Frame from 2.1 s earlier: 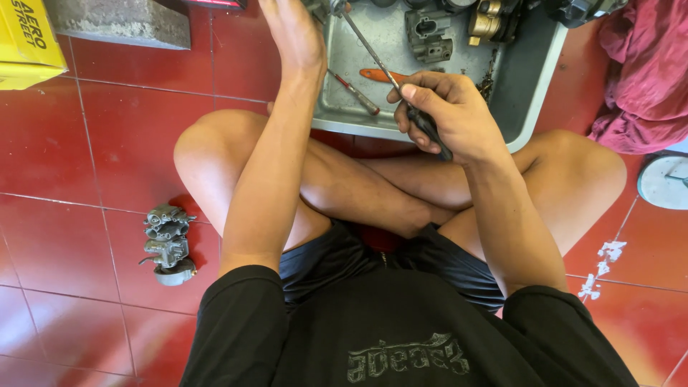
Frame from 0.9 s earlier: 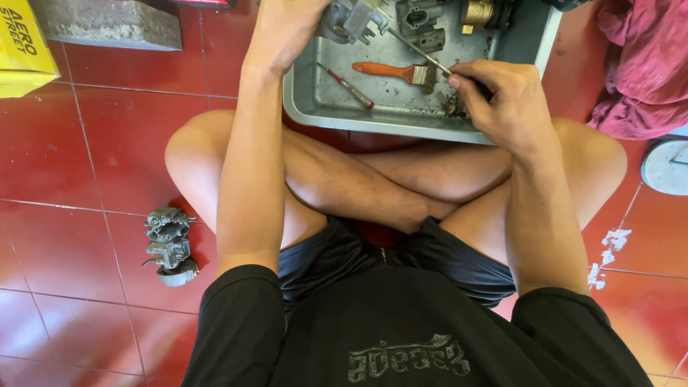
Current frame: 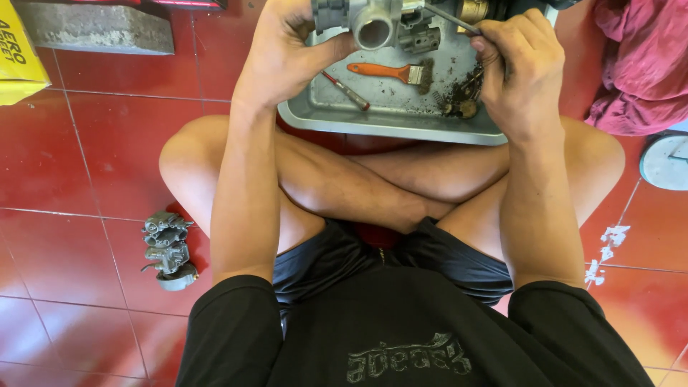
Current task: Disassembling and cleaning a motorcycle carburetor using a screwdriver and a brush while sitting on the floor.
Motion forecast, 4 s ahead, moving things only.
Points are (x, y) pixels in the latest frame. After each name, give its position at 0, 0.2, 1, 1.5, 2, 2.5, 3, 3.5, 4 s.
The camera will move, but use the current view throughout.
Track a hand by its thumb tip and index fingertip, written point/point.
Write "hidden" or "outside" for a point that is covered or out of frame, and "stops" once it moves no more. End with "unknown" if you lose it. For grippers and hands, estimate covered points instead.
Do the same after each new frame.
silver carburetor body: (365, 19) (365, 19) (375, 21) (364, 21) (346, 15) (398, 33) (398, 35) (347, 26) (348, 23)
long black-handled screwdriver: (477, 31) (477, 31) (481, 28) (475, 25) (462, 40) (489, 26) (476, 31) (431, 47) (417, 50)
left hand: (357, 44)/(360, 22) (355, 43)/(357, 23) (367, 43)/(350, 26) (357, 43)/(354, 17) (326, 4)/outside (388, 25)/(397, 32) (394, 19)/outside outside/(360, 6) outside
right hand: (475, 40)/(473, 32) (476, 37)/(475, 27) (467, 30)/(478, 29) (465, 24)/(481, 26) (458, 43)/(458, 41) (430, 40)/(445, 27) (401, 54)/(427, 48) (433, 58)/(421, 31) (419, 60)/(410, 34)

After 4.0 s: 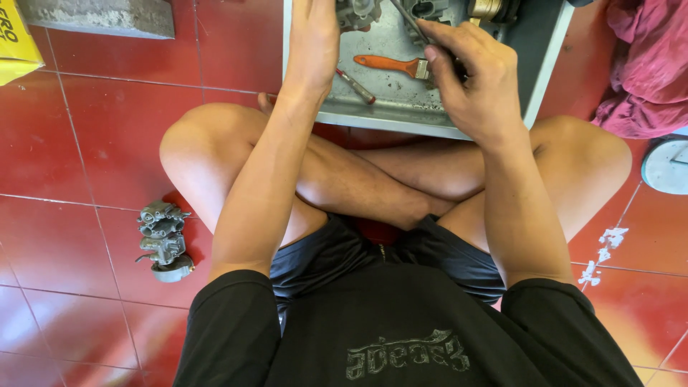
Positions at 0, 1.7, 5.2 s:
silver carburetor body: (358, 11) (308, 17) (351, 20)
right hand: (430, 51)/(422, 24) (422, 44)/(423, 25) (425, 49)/(439, 47)

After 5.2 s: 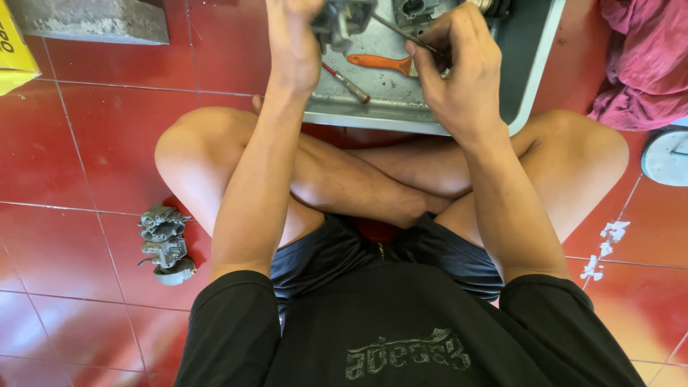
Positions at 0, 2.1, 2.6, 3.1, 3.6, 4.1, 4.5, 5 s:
silver carburetor body: (342, 19) (327, 24) (336, 23) (340, 20) (347, 22) (367, 32) stops
long black-handled screwdriver: (426, 47) (410, 44) (422, 45) (424, 45) (431, 43) (446, 44) (436, 43) (443, 45)
left hand: outside (349, 4)/outside outside outside outside (378, 12)/outside (381, 16)/outside (387, 20)/outside
right hand: (416, 46)/(430, 44) (409, 47)/(402, 45) (415, 46)/(417, 42) (417, 41)/(417, 38) (409, 35)/(412, 32) (404, 29)/(402, 39) (404, 27)/(401, 40) (399, 32)/(406, 35)

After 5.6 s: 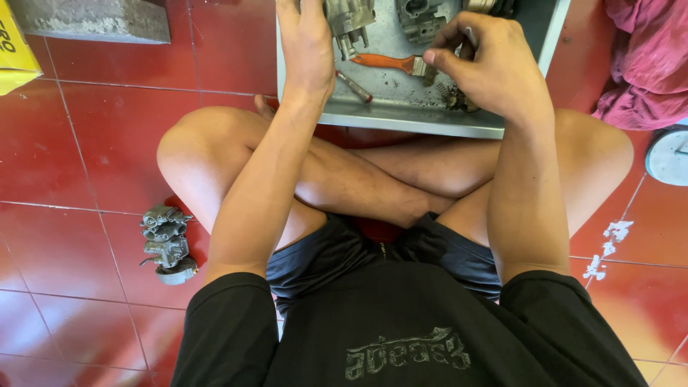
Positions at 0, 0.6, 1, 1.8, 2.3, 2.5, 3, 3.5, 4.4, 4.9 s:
silver carburetor body: (348, 17) (318, 11) outside (352, 7) (359, 16) (357, 21) (353, 22) (360, 20) stops
long black-handled screwdriver: (470, 37) hidden hidden (470, 42) (474, 47) (474, 53) (465, 53) (448, 79) (462, 51) (444, 62)
small brass screw: hidden hidden hidden (411, 13) (417, 16) (411, 15) outside (388, 34) (389, 45) (385, 38)
left hand: outside outside outside outside outside outside outside (345, 15)/outside (349, 15)/outside (346, 9)/outside
right hand: (435, 56)/(440, 49) (395, 86)/(385, 78) (383, 102)/(391, 106) (405, 26)/(412, 16) (425, 23)/(422, 15) (413, 20)/(414, 19) (411, 26)/(400, 1) (394, 51)/(393, 34) (393, 50)/(396, 41) (388, 56)/(389, 35)

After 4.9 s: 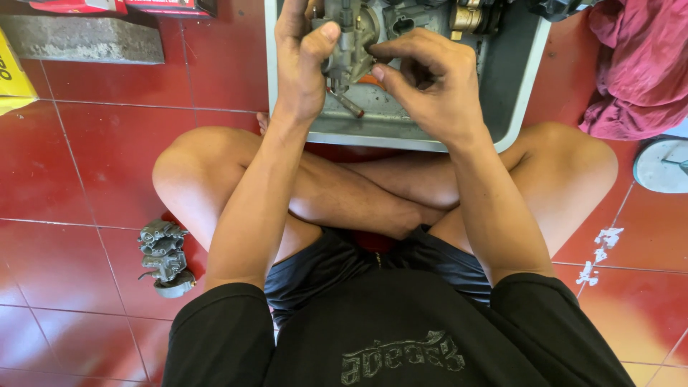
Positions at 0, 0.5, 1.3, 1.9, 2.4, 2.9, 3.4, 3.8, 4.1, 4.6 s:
silver carburetor body: (348, 43) (344, 39) (357, 42) (357, 44) (361, 34) (377, 45) (372, 40) (374, 39) (376, 42) (370, 37)
long black-handled screwdriver: (430, 80) (419, 91) (453, 88) (437, 90) (445, 76) (454, 62) (449, 60) (447, 59) stops
small brass screw: (372, 58) (368, 60) (386, 41) (379, 44) hidden hidden hidden hidden hidden hidden
left hand: (333, 31)/outside (308, 21)/outside (331, 32)/outside (330, 32)/outside (379, 63)/outside (397, 62)/(379, 4) (394, 57)/(368, 1) (393, 57)/outside (393, 63)/(377, 2) (392, 60)/outside
right hand: (376, 74)/(375, 55) (374, 65)/(375, 55) (395, 51)/(404, 40) (383, 56)/(389, 44) (400, 30)/(394, 34) (384, 44)/(414, 36) (381, 47)/(413, 35) (397, 38)/(402, 25) (391, 39)/(410, 44) (381, 46)/(404, 16)

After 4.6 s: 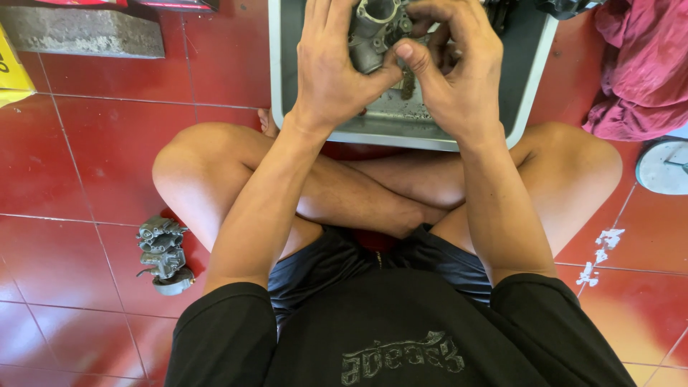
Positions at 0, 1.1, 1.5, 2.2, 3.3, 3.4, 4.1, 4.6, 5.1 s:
silver carburetor body: (375, 32) (379, 44) (362, 33) (365, 36) (347, 33) (339, 31) (350, 34) stops
long black-handled screwdriver: (451, 54) (451, 72) (445, 57) hidden (445, 27) (442, 23) (423, 45) (453, 49) (440, 50)
small brass screw: hidden hidden (391, 27) (395, 37) (366, 8) (366, 8) (366, 11) (377, 19) (368, 13)
left hand: (397, 56)/outside (404, 62)/(384, 4) (369, 44)/outside (379, 57)/outside (322, 22)/outside (306, 15)/outside (326, 26)/outside (358, 38)/outside (344, 27)/outside
right hand: (387, 42)/(411, 11) (398, 49)/(420, 50) (393, 47)/(401, 22) (407, 35)/(406, 42) (436, 49)/outside (442, 43)/(420, 6) (393, 39)/(400, 20) (404, 36)/(407, 26) (406, 31)/(405, 16)

